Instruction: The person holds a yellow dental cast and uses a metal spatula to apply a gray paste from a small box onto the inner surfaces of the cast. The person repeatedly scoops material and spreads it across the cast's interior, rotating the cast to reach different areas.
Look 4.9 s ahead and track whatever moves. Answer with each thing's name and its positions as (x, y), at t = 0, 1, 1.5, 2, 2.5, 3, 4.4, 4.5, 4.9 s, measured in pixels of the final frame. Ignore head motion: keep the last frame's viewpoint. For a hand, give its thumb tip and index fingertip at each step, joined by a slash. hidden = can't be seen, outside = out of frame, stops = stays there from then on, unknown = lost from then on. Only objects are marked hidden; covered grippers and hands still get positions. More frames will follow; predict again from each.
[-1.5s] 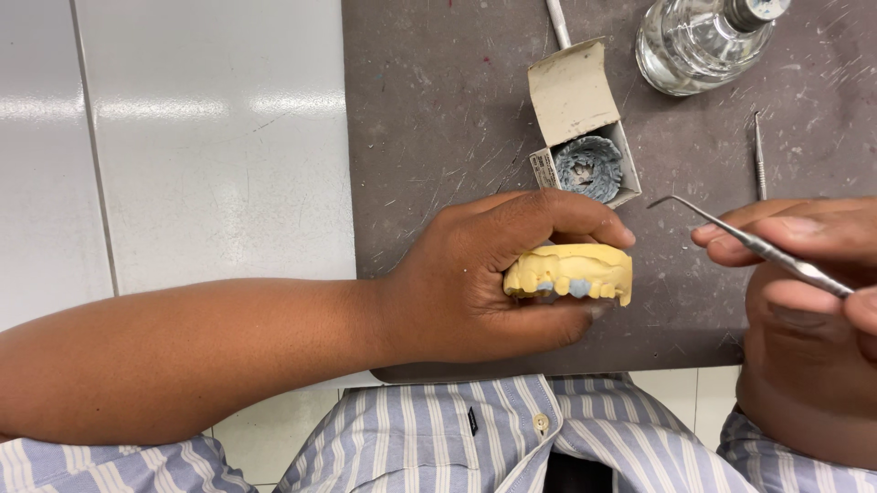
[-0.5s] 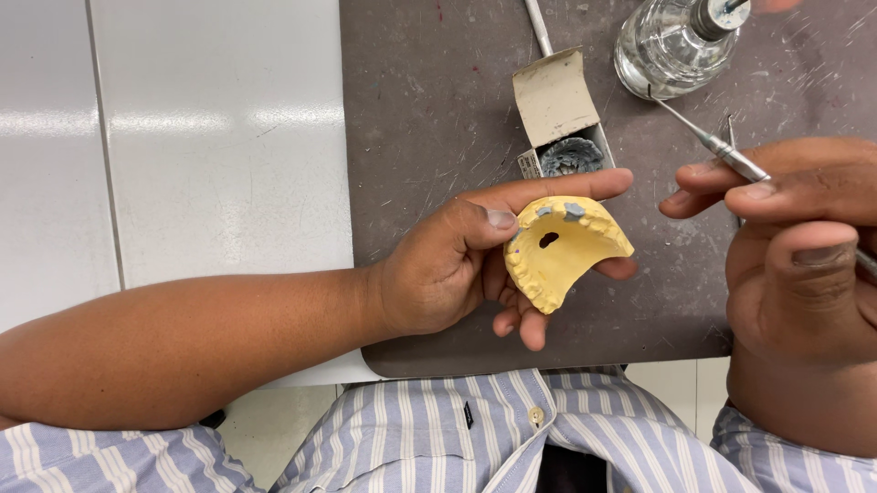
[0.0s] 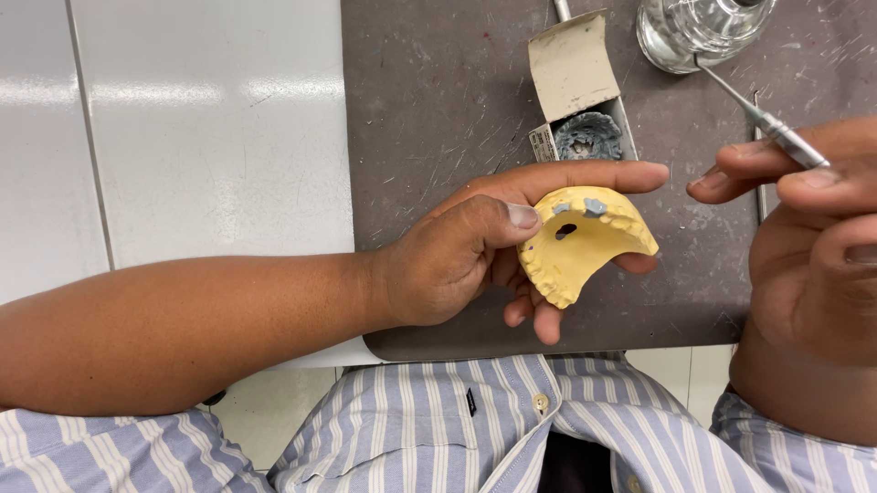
yellow dental cast: (581, 242) (587, 186) (594, 229) (572, 263) (565, 252) (568, 276) (563, 233) stops
metal spatula with curved tip: (811, 159) (826, 166) (841, 173) (851, 180) (851, 185) (819, 307) (845, 254) (832, 264) (757, 248)
left hand: (535, 218)/(633, 173) (543, 165)/(598, 137) (544, 159)/(639, 172) (573, 215)/(630, 259) (595, 306)/(625, 252) (600, 325)/(626, 272) (605, 313)/(615, 190) (597, 310)/(615, 187) (597, 309)/(604, 182)
right hand: (866, 240)/(770, 193) outside/(797, 199) outside/(798, 210) (876, 257)/(850, 193) (868, 266)/(860, 225) (804, 331)/(757, 284) (841, 312)/(810, 256) (806, 292)/(788, 257) (727, 255)/(745, 224)

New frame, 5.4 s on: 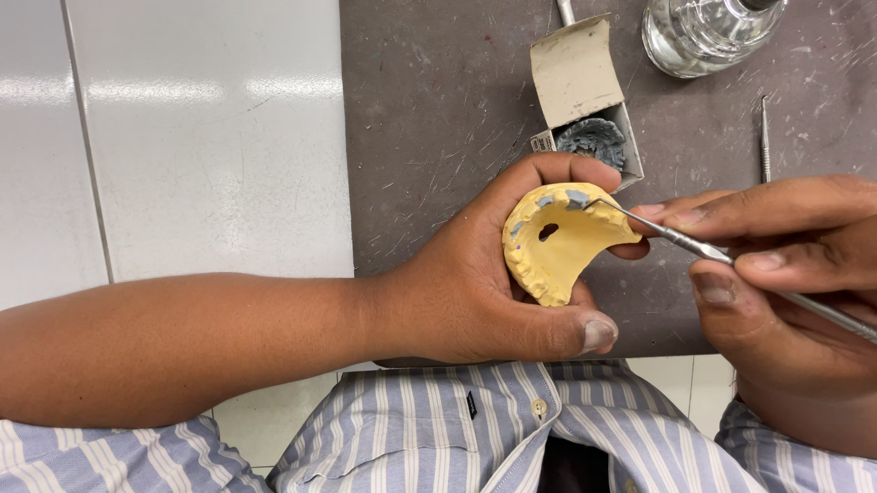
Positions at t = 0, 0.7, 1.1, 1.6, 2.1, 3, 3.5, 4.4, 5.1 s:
yellow dental cast: (565, 240) (566, 242) (567, 241) (569, 242) (569, 245) (566, 229) (570, 256) (559, 246) (542, 184)
metal spatula with curved tip: (754, 271) (754, 274) (761, 268) (759, 273) (763, 273) (793, 236) (827, 232) (803, 227) (818, 130)
left hand: (599, 327)/(605, 190) (602, 332)/(606, 192) (602, 330)/(606, 192) (603, 329)/(609, 192) (607, 334)/(615, 191) (572, 275)/(605, 183) (597, 289)/(638, 251) (597, 299)/(591, 233) (578, 200)/(554, 148)
right hand: (712, 261)/(757, 232) (708, 264)/(753, 236) (721, 263)/(768, 230) (713, 268)/(761, 238) (721, 260)/(764, 230) (775, 243)/(798, 213) (811, 226)/(841, 199) (745, 208)/(791, 181) (790, 130)/(798, 101)

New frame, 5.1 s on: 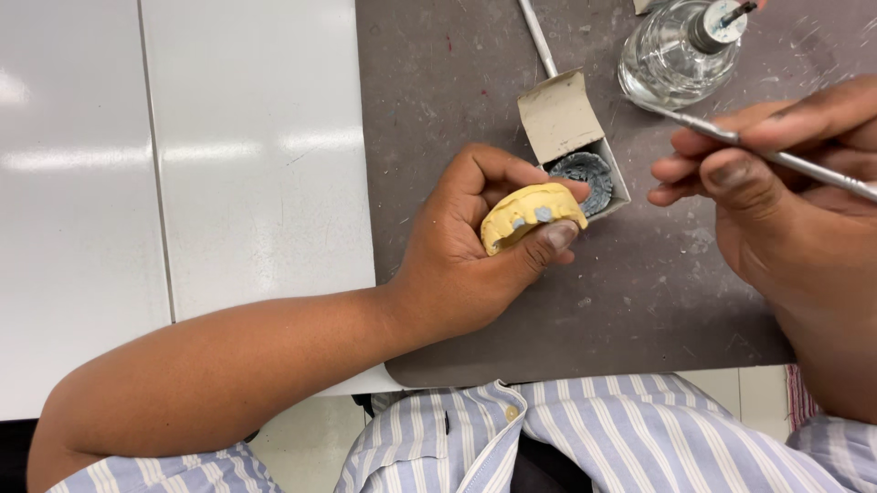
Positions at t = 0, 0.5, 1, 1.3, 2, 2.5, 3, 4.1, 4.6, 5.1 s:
yellow dental cast: (533, 215) (524, 217) (538, 246) (559, 290) (572, 355) (572, 345) (571, 299) stops
metal spatula with curved tip: (774, 155) (731, 214) (744, 202) (736, 177) (692, 199) (696, 195) (698, 193) (709, 191) (708, 197) (823, 123)
left hand: (564, 227)/(541, 185) (555, 230)/(523, 189) (574, 269)/(575, 217) (598, 332)/(608, 284) (574, 403)/(608, 341) (579, 389)/(606, 330) (590, 333)/(610, 286) (593, 350)/(598, 249) (595, 349)/(598, 246) (593, 346)/(596, 253)
right hand: (750, 157)/(753, 132) (723, 233)/(711, 196) (704, 203)/(735, 188) (721, 196)/(730, 177) (620, 194)/(641, 183) (626, 186)/(646, 176) (632, 185)/(653, 171) (618, 192)/(639, 189) (607, 191)/(626, 186) (788, 142)/(798, 138)

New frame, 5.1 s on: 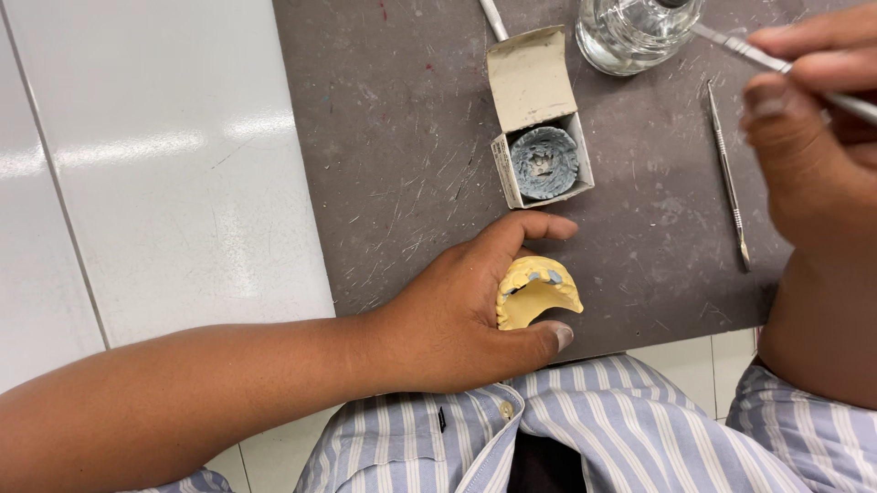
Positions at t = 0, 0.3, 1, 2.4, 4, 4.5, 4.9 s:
yellow dental cast: (536, 290) (534, 290) (538, 290) (523, 265) (525, 271) stops
metal spatula with curved tip: (802, 75) outside (873, 22) (716, 325) (731, 328) (725, 336) (725, 340)
left hand: (565, 338)/(565, 234) (560, 328)/(554, 257) (560, 318)/(574, 266) (553, 301)/(553, 252) (554, 309)/(555, 261) stops
right hand: (764, 99)/(774, 93) (821, 62)/(800, 66) (825, 39)/(785, 53) (669, 323)/(701, 321) (707, 323)/(665, 292) (719, 336)/(653, 312) (723, 337)/(657, 310)

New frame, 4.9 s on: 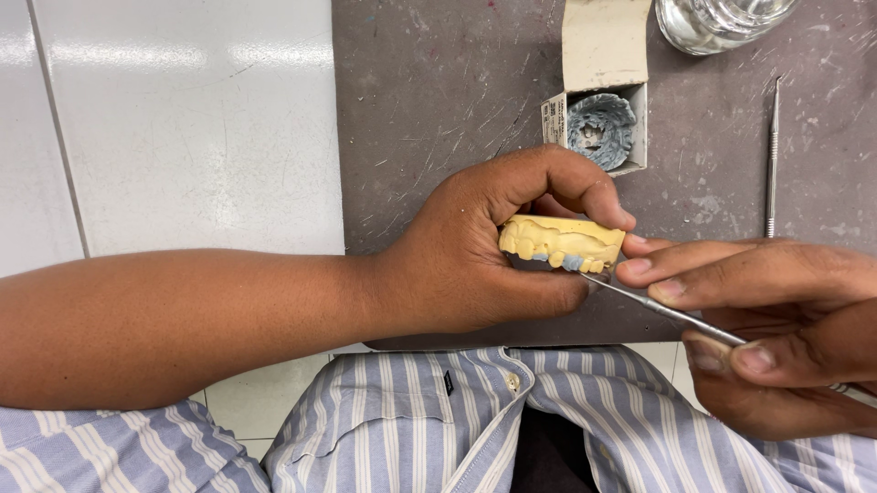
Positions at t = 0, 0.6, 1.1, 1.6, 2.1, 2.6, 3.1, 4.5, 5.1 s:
yellow dental cast: (562, 242) (549, 233) (552, 234) (550, 236) (557, 270) (557, 331) (559, 322) (562, 235) (560, 226)
metal spatula with curved tip: (737, 342) (861, 198) outside outside (861, 123) (760, 142) (763, 147) (840, 187) (755, 309)
left hand: (578, 283)/(594, 234) (577, 277)/(583, 226) (581, 278)/(586, 231) (579, 281)/(584, 232) (574, 313)/(599, 267) (562, 373)/(612, 335) (567, 364)/(610, 326) (590, 280)/(603, 226) (586, 270)/(599, 217)
right hand: (734, 340)/(673, 305) (864, 102)/outside (848, 94)/outside (851, 93)/outside (792, 133)/(843, 133) (648, 130)/(690, 131) (650, 132)/(692, 128) (812, 204)/(838, 191) (701, 305)/(757, 307)

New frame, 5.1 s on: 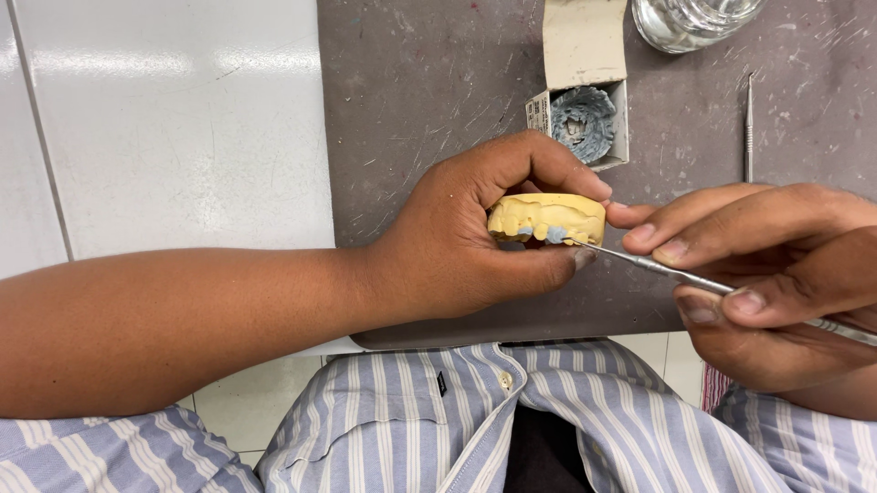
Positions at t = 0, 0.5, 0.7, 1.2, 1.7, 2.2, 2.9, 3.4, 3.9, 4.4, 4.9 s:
yellow dental cast: (547, 219) (546, 222) (546, 222) (546, 222) (546, 224) (513, 172) (506, 140) (505, 140) (509, 140) (529, 156) (551, 180)
metal spatula with curved tip: (733, 292) (730, 300) (730, 300) (731, 290) (733, 291) (755, 169) (740, 138) outside outside outside (762, 228)
left hand: (573, 262)/(584, 209) (570, 266)/(585, 212) (569, 264)/(585, 210) (572, 265)/(582, 213) (575, 266)/(585, 217) (558, 206)/(545, 149) (550, 166)/(543, 116) (553, 166)/(547, 114) (555, 166)/(539, 114) (570, 194)/(565, 138) (590, 220)/(578, 164)
right hand: (683, 291)/(735, 289) (681, 293)/(726, 296) (683, 293)/(724, 295) (681, 287)/(729, 284) (686, 291)/(734, 290) (675, 153)/(720, 140) (630, 124)/(664, 123) outside outside/(854, 25) outside/(874, 17) (715, 226)/(778, 208)

